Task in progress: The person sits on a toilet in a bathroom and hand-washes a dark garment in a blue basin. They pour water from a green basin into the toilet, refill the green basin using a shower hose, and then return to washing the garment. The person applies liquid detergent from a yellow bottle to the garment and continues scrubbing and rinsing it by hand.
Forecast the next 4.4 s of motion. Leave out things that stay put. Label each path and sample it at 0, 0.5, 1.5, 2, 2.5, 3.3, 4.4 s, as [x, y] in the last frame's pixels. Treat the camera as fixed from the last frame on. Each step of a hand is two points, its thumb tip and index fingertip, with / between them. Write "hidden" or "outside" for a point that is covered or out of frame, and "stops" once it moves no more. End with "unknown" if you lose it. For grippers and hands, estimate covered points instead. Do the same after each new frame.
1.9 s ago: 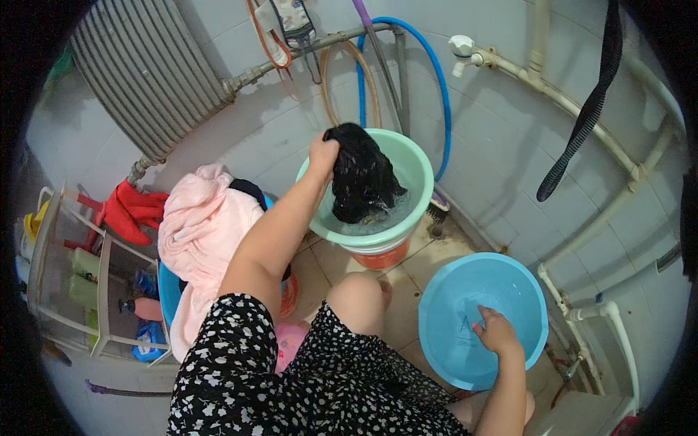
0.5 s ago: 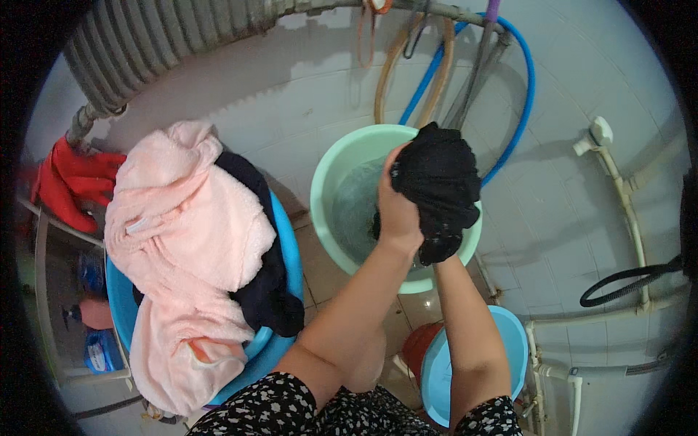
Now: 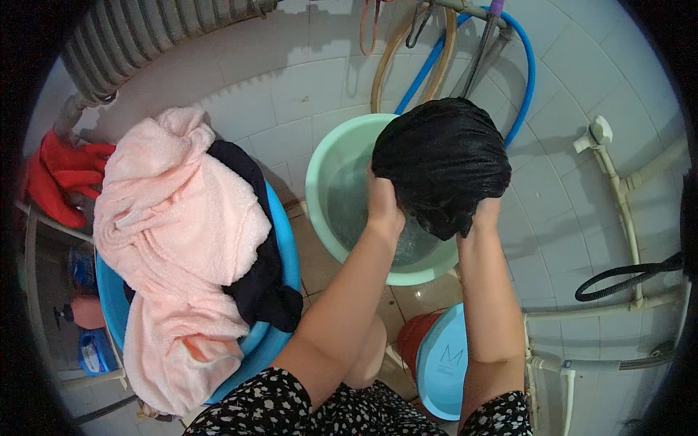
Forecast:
black garment: [442, 163] [441, 188] [480, 360] [472, 360] [466, 353] [471, 361] outside
left hand: [386, 152]/[397, 145] [394, 166]/[420, 158] [458, 326]/[461, 300] [439, 362]/[467, 343] [438, 357]/[463, 344] [387, 182]/[390, 167] outside
right hand: [484, 163]/[479, 149] [478, 178]/[457, 173] [486, 375]/[504, 357] [437, 371]/[470, 343] [436, 369]/[464, 342] [463, 359]/[476, 346] outside

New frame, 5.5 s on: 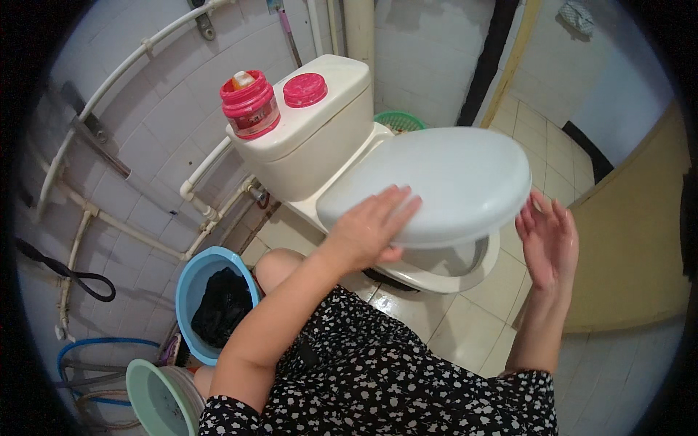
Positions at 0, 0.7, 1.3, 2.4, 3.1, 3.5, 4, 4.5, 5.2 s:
white toilet lid: [431, 185] [422, 126] [444, 154] [351, 101] [340, 100] [343, 103] [339, 107] stops
white toilet seat: [442, 239] [433, 135] [460, 182] [424, 220] [428, 218] [428, 222] [440, 212] stops
left hand: [398, 245]/[416, 198] [376, 184]/[357, 123] [416, 201]/[409, 141] [298, 119]/[286, 85] [290, 130]/[262, 96] [301, 144]/[271, 103] [199, 216]/[198, 210] [171, 428]/outside outside
right hand: [557, 201]/[535, 191] [492, 102]/[503, 96] [512, 146]/[523, 124] [485, 263]/[501, 244] [490, 252]/[506, 237] [469, 250]/[484, 232] [353, 252]/[343, 232] [170, 371]/[162, 358] [158, 367]/[151, 357]

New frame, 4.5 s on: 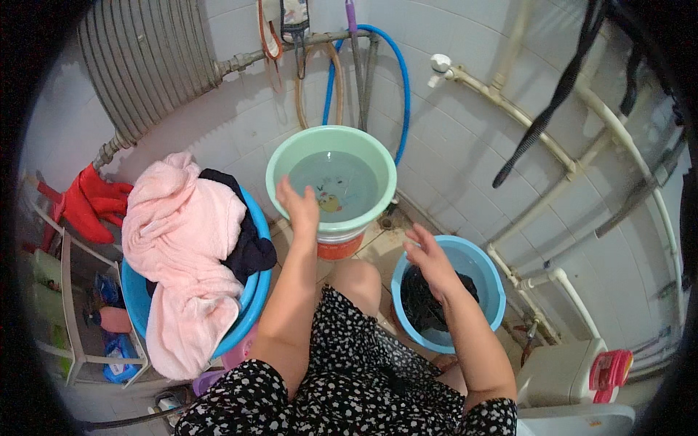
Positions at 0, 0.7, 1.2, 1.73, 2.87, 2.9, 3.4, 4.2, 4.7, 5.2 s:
green plastic basin: [332, 180] [329, 179] [402, 172] [508, 402] outside outside outside outside hidden [546, 304]
left hand: [308, 189]/[285, 176] [278, 198]/[272, 188] [288, 176]/[296, 158] [425, 307]/[443, 269] unknown
right hand: [408, 246]/[414, 226] [382, 191]/[387, 177] [487, 208]/[491, 180] outside/[534, 410] outside outside outside outside outside [567, 393]/[584, 374]

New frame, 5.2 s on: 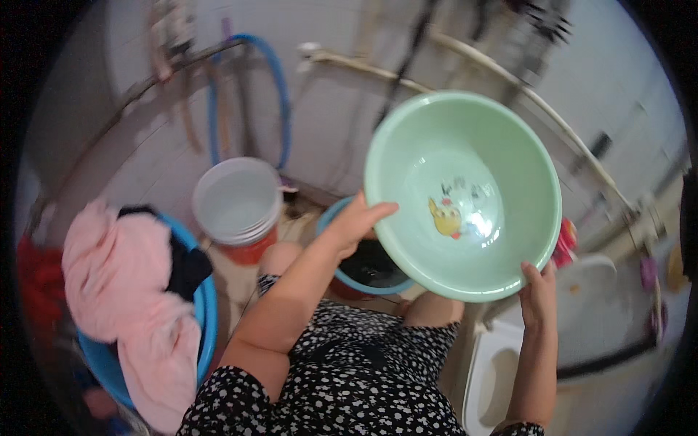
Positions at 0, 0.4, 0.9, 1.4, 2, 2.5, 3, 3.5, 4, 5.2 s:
green plastic basin: [462, 196] [348, 182] [362, 206] [428, 203] [430, 173] [390, 194] [400, 207] [409, 201] [444, 224] [571, 353]
left hand: [396, 205]/[395, 189] [300, 216]/[296, 206] [318, 233]/[314, 227] [383, 229]/[383, 224] [388, 197]/[387, 191] [355, 216]/[351, 211] [358, 230]/[356, 227] [360, 216]/[359, 206] [403, 154]/[404, 145] [574, 381]/[601, 375]
right hand: [526, 261]/[532, 245] [413, 218]/[415, 205] [423, 233]/[427, 224] [532, 34]/[522, 39] [513, 8]/[520, 3] [515, 31]/[527, 2] [505, 53]/[523, 28] [490, 208]/[494, 210] [519, 293]/[515, 278] [508, 361]/[508, 351]

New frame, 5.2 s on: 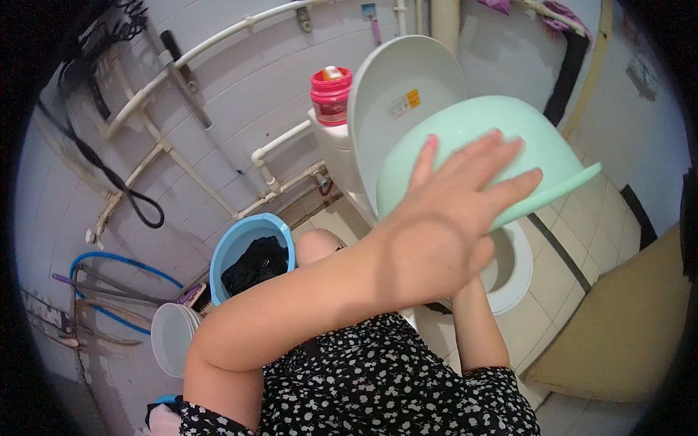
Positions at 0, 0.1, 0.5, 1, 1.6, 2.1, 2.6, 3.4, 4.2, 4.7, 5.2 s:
black garment: [255, 265] [255, 265] [255, 265] [255, 265] [255, 265] [290, 267] [310, 280] [251, 262] [285, 251] [266, 258] [293, 279]
green plastic basin: [485, 158] [482, 139] [202, 163] [161, 296] [163, 338] stops
left hand: [477, 232]/[524, 175] [445, 221]/[494, 151] [142, 251]/[130, 216] [163, 347]/[155, 344] [175, 368]/[184, 383] [273, 294]/[252, 269] [275, 292]/[266, 265] [164, 255]/[168, 252] [271, 254]/[251, 241] [195, 234]/[189, 225] [256, 283]/[247, 259]
right hand: [439, 229]/[432, 217] [450, 232]/[444, 217] [357, 168]/[384, 121] [211, 229]/[211, 212] [261, 254]/[260, 250] [282, 285]/[259, 259] [297, 277]/[284, 263] [265, 216]/[264, 213] [238, 208]/[234, 212] [236, 231]/[239, 202] [273, 273]/[259, 252]

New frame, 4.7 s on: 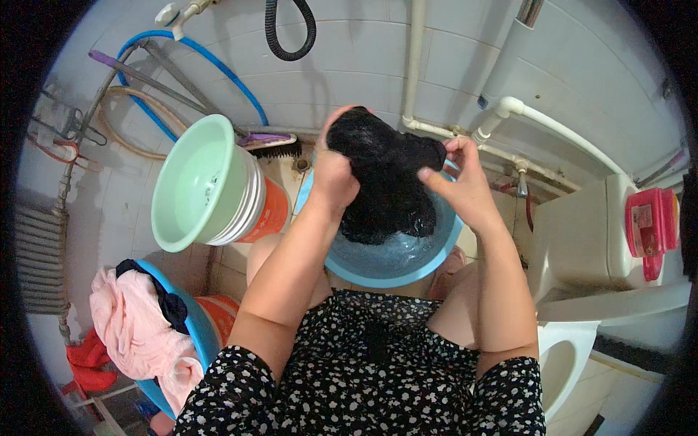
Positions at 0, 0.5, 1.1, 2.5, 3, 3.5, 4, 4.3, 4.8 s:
black garment: [384, 177] [379, 204] [381, 205] [381, 206] [380, 204] [375, 206] [389, 196] [364, 185] [373, 212]
left hand: [360, 129]/[359, 104] [361, 209]/[373, 176] [363, 227]/[375, 201] [371, 214]/[379, 175] [374, 223]/[381, 200] [370, 180]/[370, 160] [389, 218]/[378, 188] [341, 142]/[351, 127] [362, 185]/[359, 167]
right hand: [419, 177]/[449, 136] [392, 225]/[395, 184] [393, 220]/[386, 198] [395, 224]/[396, 180] [397, 218]/[389, 198] [406, 196]/[414, 176] [447, 139]/[442, 126] [504, 130]/[488, 115] [418, 186]/[408, 166]

